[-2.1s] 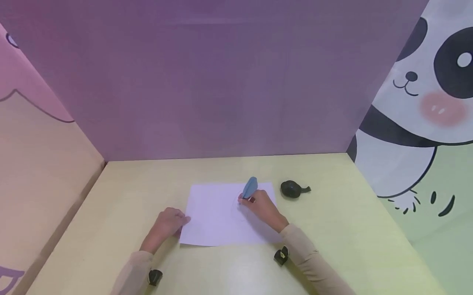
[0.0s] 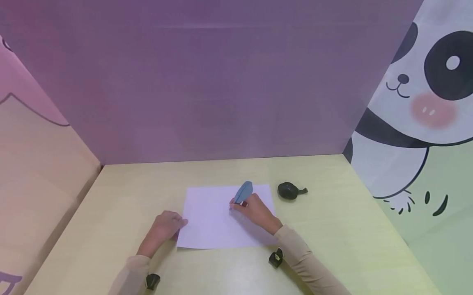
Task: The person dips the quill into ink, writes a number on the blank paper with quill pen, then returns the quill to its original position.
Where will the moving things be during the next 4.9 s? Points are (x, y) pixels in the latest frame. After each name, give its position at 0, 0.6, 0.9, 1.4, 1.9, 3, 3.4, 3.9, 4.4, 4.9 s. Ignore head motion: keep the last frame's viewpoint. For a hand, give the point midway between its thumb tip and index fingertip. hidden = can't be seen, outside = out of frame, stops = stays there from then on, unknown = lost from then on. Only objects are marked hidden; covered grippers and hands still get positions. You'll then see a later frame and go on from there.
blue feather quill pen: (243, 193) (243, 193) (243, 192) (250, 189) (261, 206) (273, 217) (286, 216) (293, 216) (303, 217) (310, 220)
right hand: (225, 203) (224, 204) (224, 204) (229, 199) (239, 195) (262, 195) (274, 193) (282, 193) (290, 194) (296, 197)

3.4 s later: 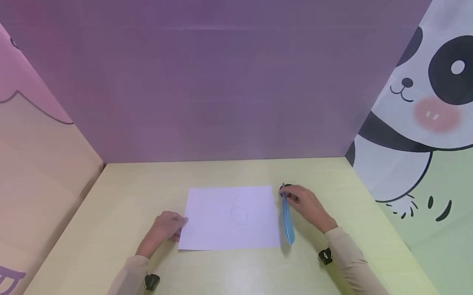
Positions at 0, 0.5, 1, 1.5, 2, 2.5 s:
blue feather quill pen: (287, 217) (295, 218) (304, 219) (311, 222) stops
right hand: (275, 195) (283, 194) (292, 196) (297, 199) stops

